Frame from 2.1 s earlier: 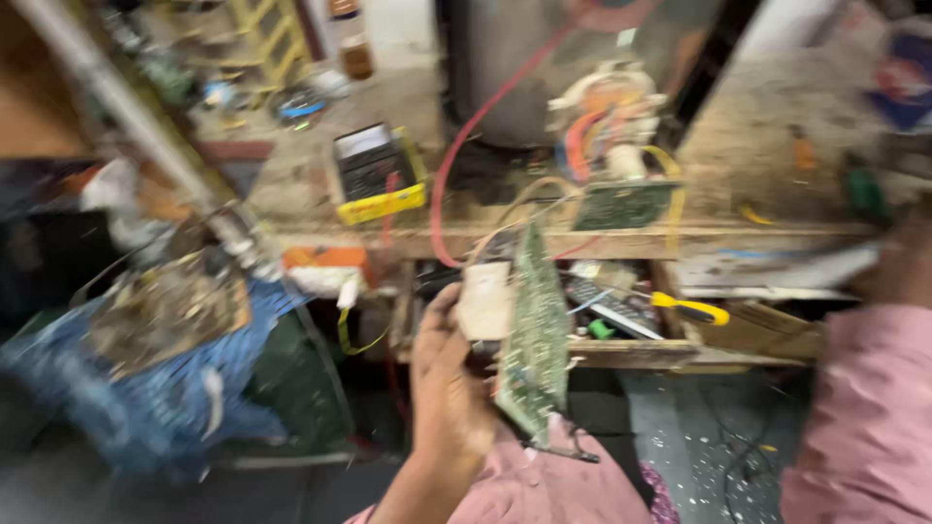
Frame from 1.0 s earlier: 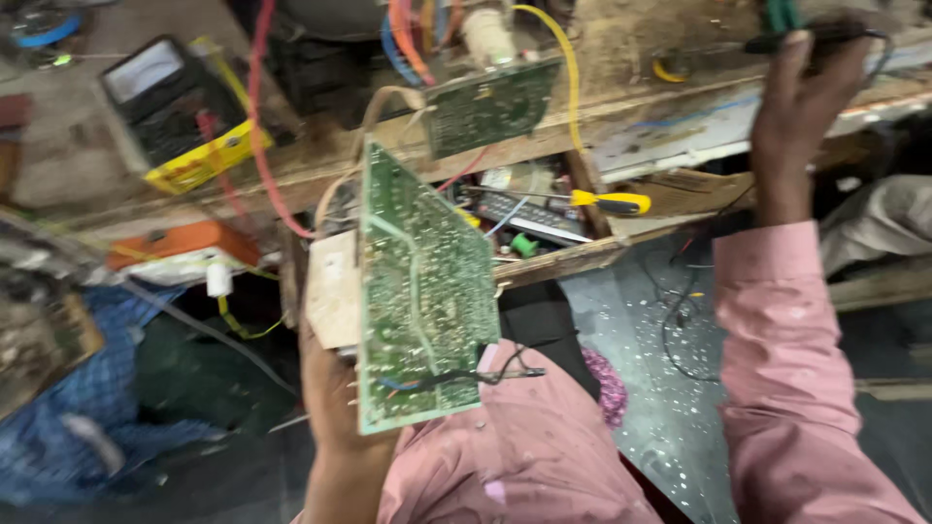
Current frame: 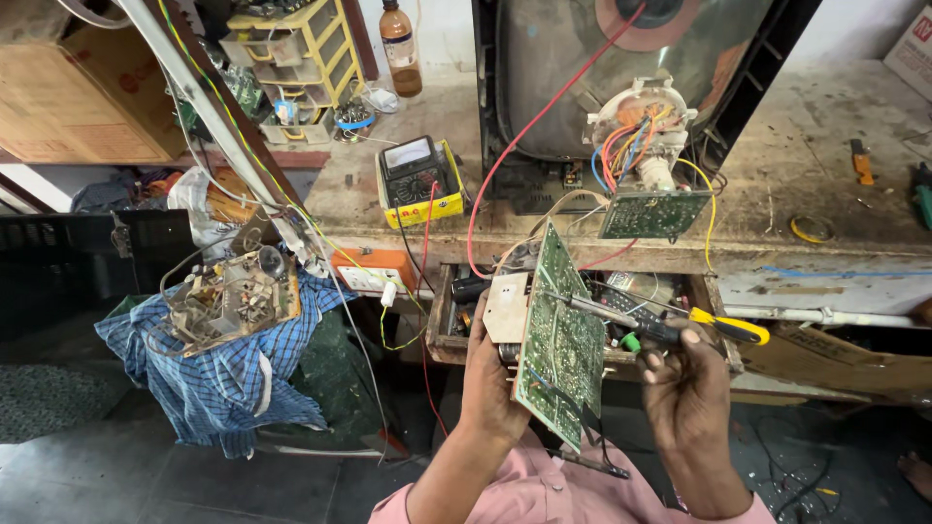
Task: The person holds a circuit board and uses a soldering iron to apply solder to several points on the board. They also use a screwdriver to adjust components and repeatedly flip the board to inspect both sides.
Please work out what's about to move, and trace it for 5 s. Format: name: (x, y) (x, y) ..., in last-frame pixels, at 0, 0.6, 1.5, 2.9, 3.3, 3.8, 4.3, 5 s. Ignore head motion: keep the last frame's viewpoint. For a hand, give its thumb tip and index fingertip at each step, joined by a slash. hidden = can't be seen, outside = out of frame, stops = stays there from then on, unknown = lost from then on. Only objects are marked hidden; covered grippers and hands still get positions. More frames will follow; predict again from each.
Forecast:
black-handled soldering iron: (629, 320) (619, 322) (629, 319) (613, 342) (614, 363) (614, 363) (611, 358) (612, 352)
right hand: (692, 338)/(675, 325) (675, 337)/(656, 323) (691, 332)/(673, 322) (658, 353)/(634, 355) (663, 384)/(633, 385) (669, 386)/(634, 385) (667, 380)/(634, 377) (668, 373)/(638, 370)

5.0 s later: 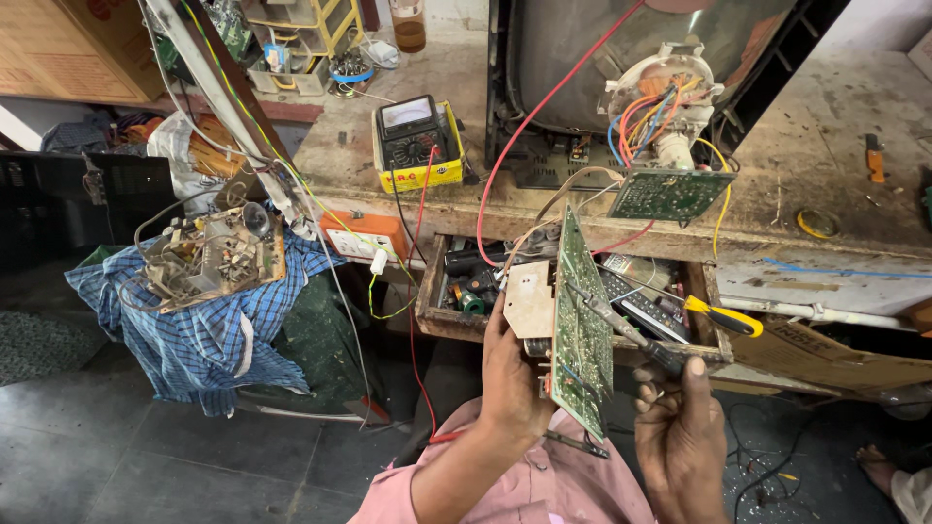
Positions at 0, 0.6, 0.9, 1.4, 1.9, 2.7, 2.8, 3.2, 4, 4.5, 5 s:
large green and brown circuit board: (572, 323) (567, 322) (570, 322) (572, 318) (572, 317) (575, 317) (578, 316) (590, 332) (597, 329) stops
black-handled soldering iron: (641, 341) (642, 335) (648, 333) (650, 333) (650, 329) (659, 320) (661, 321) (677, 321) (695, 322) (695, 320) (743, 321)
left hand: (527, 304)/(533, 275) (523, 297)/(530, 275) (526, 295)/(538, 276) (535, 293)/(545, 271) (531, 293)/(537, 268) (528, 292)/(543, 271) (525, 292)/(546, 276) (547, 300)/(553, 277) (545, 295)/(563, 275) (551, 301)/(553, 280) (553, 301)/(563, 277)
right hand: (698, 366)/(666, 360) (708, 361)/(677, 350) (711, 357)/(677, 351) (707, 354)/(681, 337) (707, 350)/(681, 341) (719, 334)/(691, 323) (722, 333)/(693, 328) (736, 327)/(711, 322) (750, 326)/(730, 320) (748, 324)/(727, 319) (815, 327)/(779, 326)

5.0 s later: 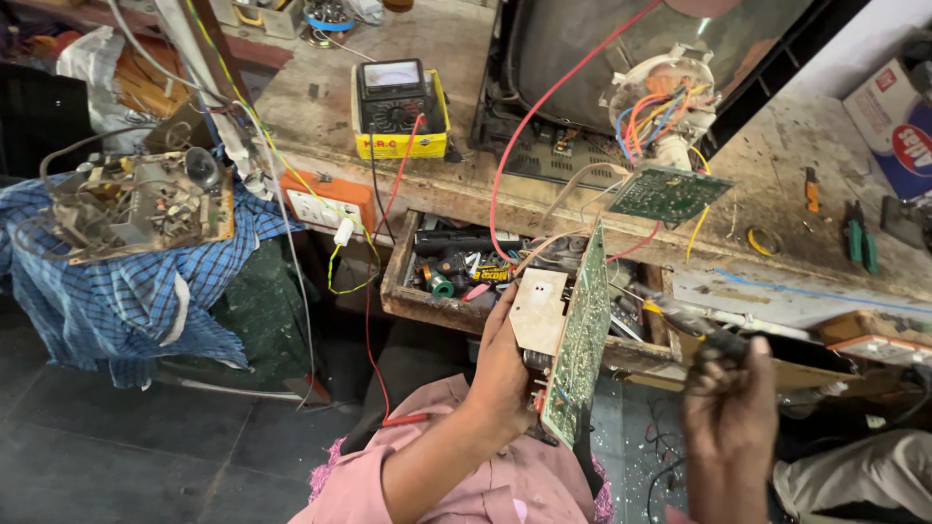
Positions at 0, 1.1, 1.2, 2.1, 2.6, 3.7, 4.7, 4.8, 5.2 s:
large green and brown circuit board: (574, 335) (572, 353) (575, 346) (588, 346) (661, 386) (655, 371) (638, 383) (620, 388) (586, 384)
black-handled soldering iron: (702, 333) hidden hidden hidden outside outside outside outside hidden
left hand: (532, 297)/(543, 273) (540, 312)/(556, 293) (538, 306)/(554, 289) (554, 307)/(576, 292) (630, 373)/(645, 358) (650, 393)/(657, 383) (613, 379)/(628, 370) (593, 385)/(609, 385) (556, 367)/(562, 386)

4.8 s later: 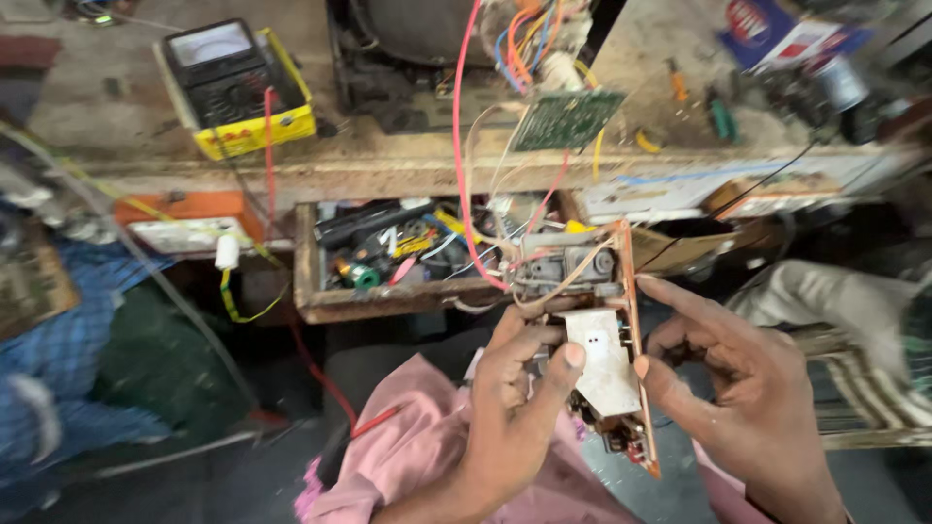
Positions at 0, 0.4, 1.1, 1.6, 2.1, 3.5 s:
large green and brown circuit board: (594, 342) (564, 350) (492, 315) (506, 317) (505, 319) (522, 319)
left hand: (576, 352)/(586, 344) (533, 344)/(541, 359) (495, 323)/(488, 336) (504, 326)/(499, 345) (507, 328)/(502, 340) (538, 326)/(523, 350)
right hand: (645, 369)/(650, 282) (602, 376)/(613, 285) (495, 378)/(473, 315) (503, 386)/(478, 327) (506, 383)/(475, 328) (518, 389)/(479, 337)

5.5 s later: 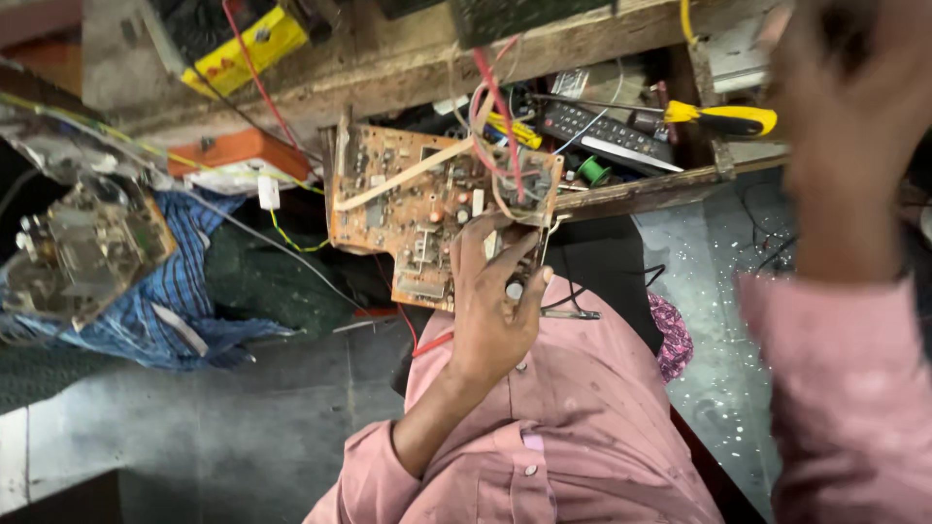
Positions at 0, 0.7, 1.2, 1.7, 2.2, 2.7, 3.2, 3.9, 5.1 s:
large green and brown circuit board: (444, 215) (419, 208) (417, 211) (419, 208) (417, 210) (425, 210) (426, 210) (422, 224) (426, 214)
left hand: (543, 275)/(534, 234) (529, 282)/(518, 246) (521, 285)/(512, 252) (523, 284)/(519, 262) (529, 279)/(525, 264) (530, 279)/(528, 263) (528, 278)/(527, 260) (526, 283)/(526, 265) (527, 280)/(524, 257)
right hand: (759, 89)/(773, 70) (558, 252)/(556, 239) (551, 251)/(546, 239) (554, 250)/(549, 242) (544, 267)/(538, 249) (544, 288)/(538, 252) (562, 255)/(554, 243) (546, 253)/(552, 249) (547, 253)/(545, 256)

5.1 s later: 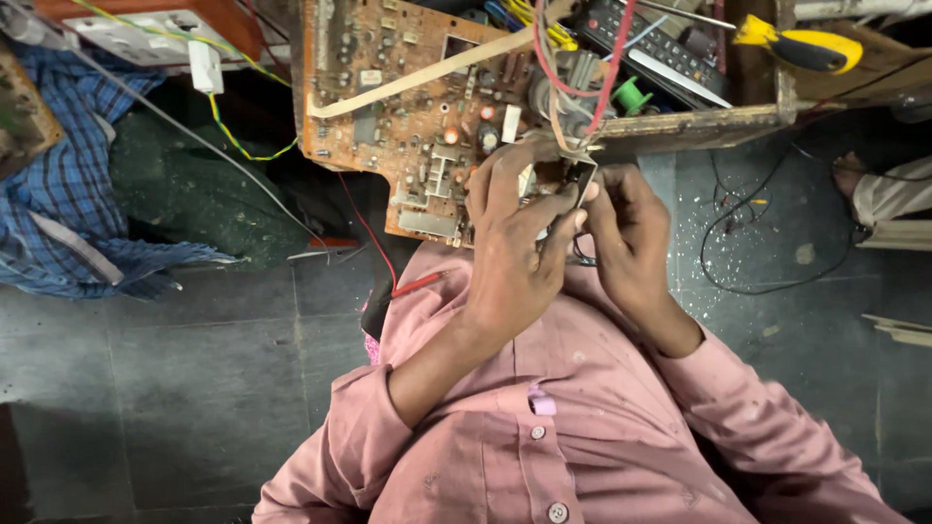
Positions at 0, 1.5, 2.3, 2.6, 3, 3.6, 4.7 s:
large green and brown circuit board: (451, 119) (455, 122) (480, 124) (491, 129) (492, 130) (491, 129) (482, 122)
yellow and black screwdriver: (757, 32) (757, 32) (839, 137) (757, 227) (747, 226) stops
right hand: (596, 186)/(585, 190) (608, 183)/(588, 199) outside (884, 253)/(859, 237) (871, 250)/(844, 236) (821, 220)/(860, 196) (796, 236)/(812, 214)

